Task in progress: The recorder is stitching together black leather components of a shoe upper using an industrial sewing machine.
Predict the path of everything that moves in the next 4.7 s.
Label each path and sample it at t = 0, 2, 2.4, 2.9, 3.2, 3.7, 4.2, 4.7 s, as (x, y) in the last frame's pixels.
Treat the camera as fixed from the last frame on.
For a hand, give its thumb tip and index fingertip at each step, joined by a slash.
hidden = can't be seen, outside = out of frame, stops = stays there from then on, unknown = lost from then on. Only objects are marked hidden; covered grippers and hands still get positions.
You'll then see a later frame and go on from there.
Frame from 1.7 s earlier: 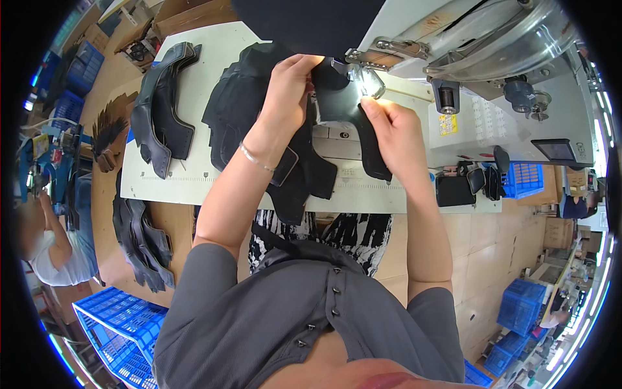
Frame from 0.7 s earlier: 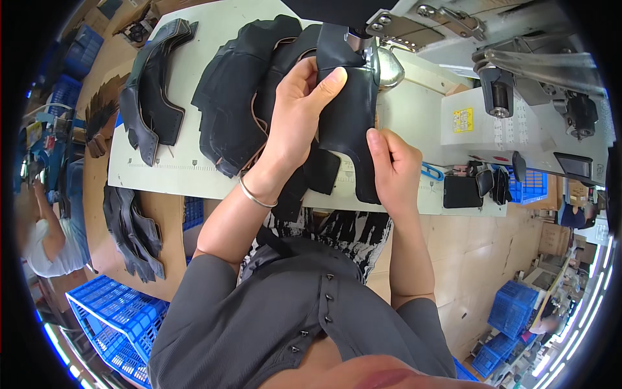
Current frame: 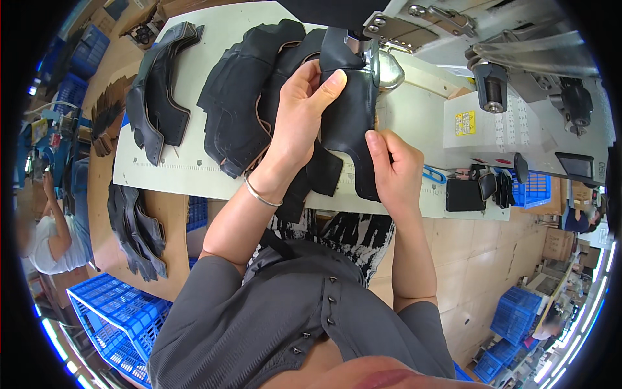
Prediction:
left hand: (341, 72)/(342, 67) (336, 54)/(337, 53) (338, 56)/(336, 53) (336, 58)/(333, 57) (341, 60)/(338, 58) (335, 57)/(331, 59) stops

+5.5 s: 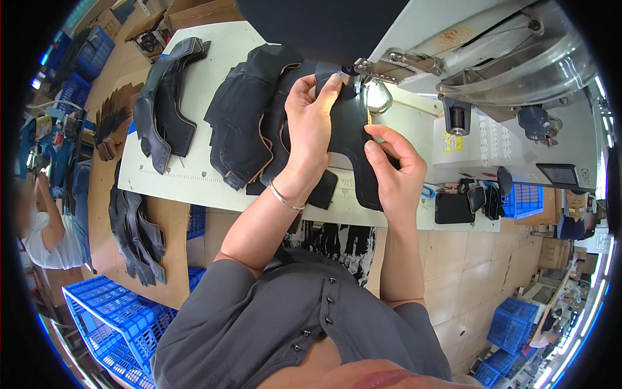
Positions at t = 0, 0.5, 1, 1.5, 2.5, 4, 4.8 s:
left hand: (333, 77)/(331, 79) (334, 75)/(332, 77) (335, 73)/(333, 74) (336, 71)/(335, 70) (334, 68)/(331, 69) (340, 96)/(335, 87) (338, 92)/(337, 82)

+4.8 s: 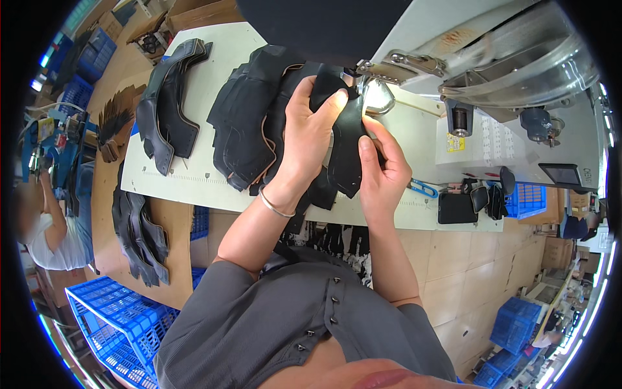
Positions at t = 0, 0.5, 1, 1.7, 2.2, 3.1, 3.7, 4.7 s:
black leather shoe upper with tan lining: (346, 113) (344, 112) (344, 110) (344, 109) (344, 107) (343, 107) (343, 101) (342, 98)
left hand: (340, 93)/(339, 83) (341, 91)/(339, 78) (342, 86)/(340, 77) (343, 82)/(341, 75) (343, 82)/(340, 70) (345, 80)/(342, 69) (361, 125)/(363, 143) (358, 123)/(364, 140)
right hand: (360, 140)/(365, 121) (360, 138)/(364, 118) (360, 135)/(365, 115) (361, 134)/(366, 115) (361, 135)/(366, 117) (362, 131)/(366, 115) (406, 123)/(436, 106) (374, 190)/(372, 181)

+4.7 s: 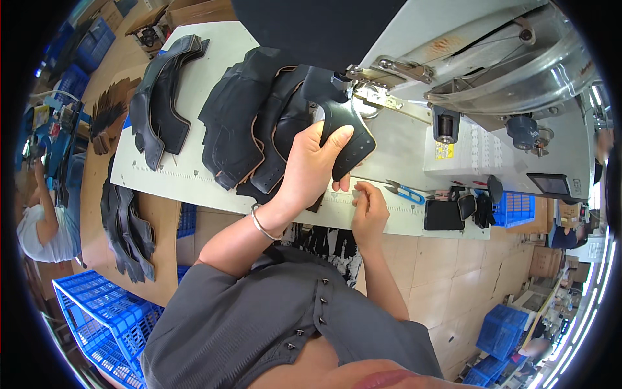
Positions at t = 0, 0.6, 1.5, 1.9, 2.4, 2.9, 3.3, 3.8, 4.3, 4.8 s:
black leather shoe upper with tan lining: (332, 102) (327, 100) (321, 98) (318, 94) stops
left hand: (347, 127)/(352, 144) (341, 119)/(343, 137) (338, 103)/(340, 103) (340, 94)/(340, 99) (337, 89)/(339, 94) (333, 85)/(337, 88) (333, 78)/(336, 84) (330, 74)/(337, 74) (333, 68)/(336, 79) (331, 75)/(330, 86)

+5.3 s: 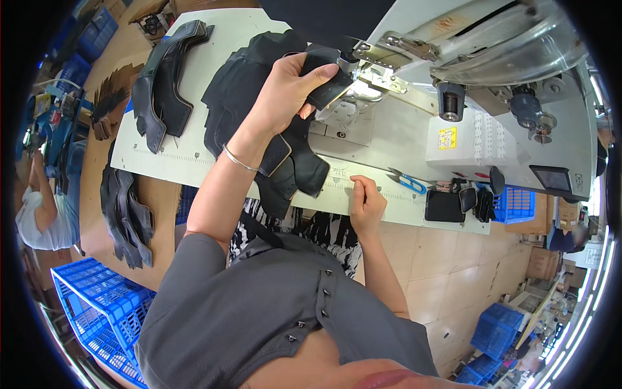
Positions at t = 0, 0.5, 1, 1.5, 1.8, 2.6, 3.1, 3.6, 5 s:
black leather shoe upper with tan lining: (324, 76) (318, 74) (318, 71) (316, 66) (317, 60) (289, 82) (277, 92) (285, 162) (289, 192)
blue thread snips: (409, 181) (409, 181) (409, 181) (409, 181) (409, 181) (407, 179) (399, 180) (339, 188) (319, 207)
left hand: (334, 67)/(335, 75) (334, 81)/(332, 92) (333, 77)/(338, 75) (335, 69)/(340, 69) (336, 63)/(338, 70) (336, 51)/(333, 62) (326, 49)/(325, 59) (309, 203)/(304, 206) (284, 174)/(289, 166)
right hand: (355, 183)/(353, 180) (356, 182)/(354, 180) (356, 183)/(354, 179) (359, 182)/(354, 179) (359, 182)/(355, 178) (409, 187)/(409, 179) (399, 188)/(407, 178) (321, 191)/(320, 166) (320, 212)/(311, 190)

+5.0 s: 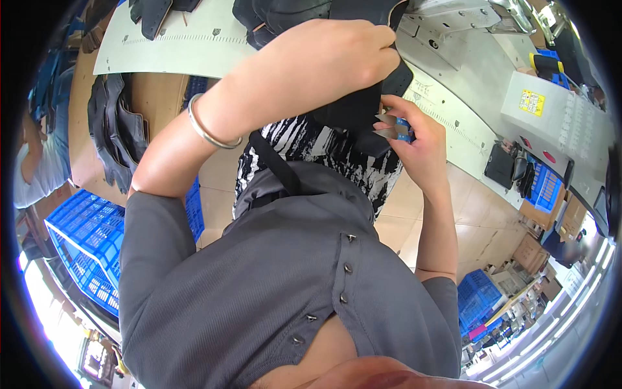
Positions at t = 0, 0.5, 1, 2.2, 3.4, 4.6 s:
black leather shoe upper with tan lining: (352, 97) (351, 70) (349, 78) (382, 126) (380, 127) (365, 141)
blue thread snips: (396, 127) (400, 97) (424, 100) (423, 137) (406, 107) (418, 129)
left hand: (358, 70)/(373, 60) (354, 85)/(352, 79) (311, 134)/(315, 128) (375, 120)/(389, 104) (367, 109)/(376, 109) (366, 117)/(371, 115)
right hand: (385, 133)/(383, 101) (394, 106)/(405, 84) (399, 103)/(410, 85) (391, 148)/(393, 122) (414, 119)/(416, 103) (411, 143)/(423, 112)

